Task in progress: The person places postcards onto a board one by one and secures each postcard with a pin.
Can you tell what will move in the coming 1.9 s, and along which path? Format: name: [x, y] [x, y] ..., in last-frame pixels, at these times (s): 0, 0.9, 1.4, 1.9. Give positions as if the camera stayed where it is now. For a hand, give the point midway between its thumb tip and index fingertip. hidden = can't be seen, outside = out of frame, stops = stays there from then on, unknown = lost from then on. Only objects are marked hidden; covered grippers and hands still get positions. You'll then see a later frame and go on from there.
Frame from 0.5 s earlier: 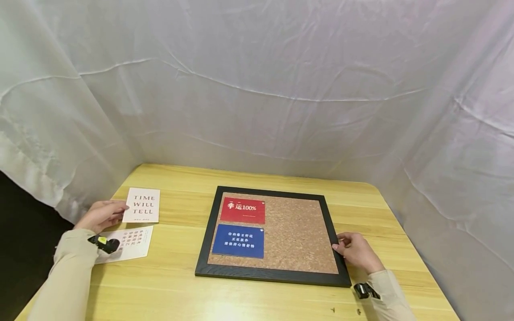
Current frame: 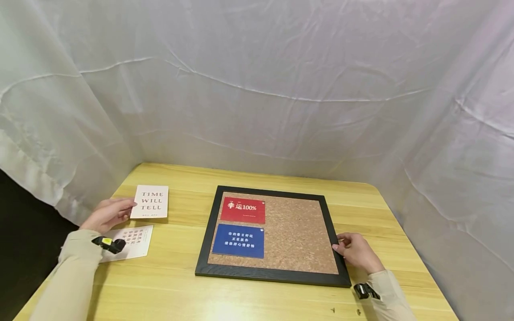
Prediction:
white TIME WILL TELL postcard: [150, 202] [179, 194] [201, 195] hidden
left hand: [139, 203] [166, 196] [188, 195] unknown

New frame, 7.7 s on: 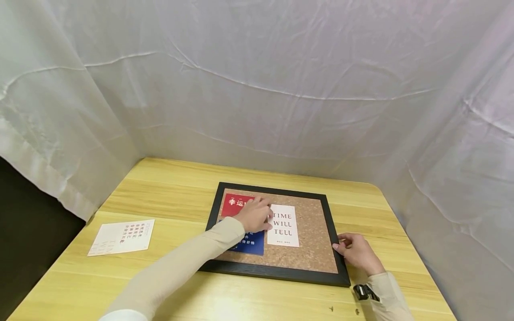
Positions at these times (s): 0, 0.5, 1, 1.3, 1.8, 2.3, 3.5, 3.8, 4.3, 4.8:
small metal thumbtack: [331, 309] [331, 309] [331, 309] [331, 309] [331, 309] [331, 309] [330, 302] [330, 300] [329, 286] [328, 271]
right hand: [336, 242] [337, 241] [341, 242] [339, 260] [332, 288] [329, 303] [328, 302] [329, 301] [329, 290] [329, 271]

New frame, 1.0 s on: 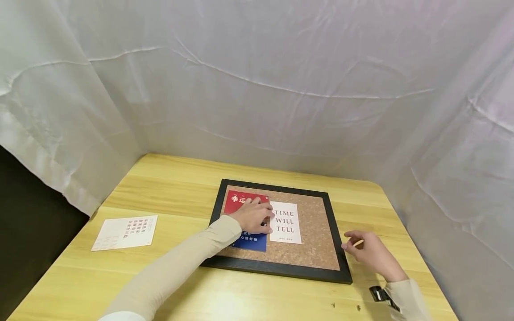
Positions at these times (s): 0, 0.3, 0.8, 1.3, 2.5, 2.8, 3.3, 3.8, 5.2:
small metal thumbtack: [333, 305] [333, 305] [333, 305] [333, 305] [332, 298] [331, 297] [331, 283] [330, 268] [320, 226]
right hand: [343, 240] [341, 257] [334, 286] [330, 300] [330, 299] [330, 298] [331, 287] [331, 269] [322, 226]

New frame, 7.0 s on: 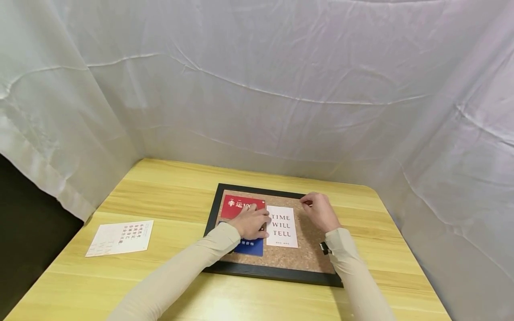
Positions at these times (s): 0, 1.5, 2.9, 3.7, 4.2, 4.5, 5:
small metal thumbtack: [300, 202] [291, 210] stops
right hand: [303, 203] [293, 211] [295, 213] [296, 213] [294, 214] [298, 213] [317, 217]

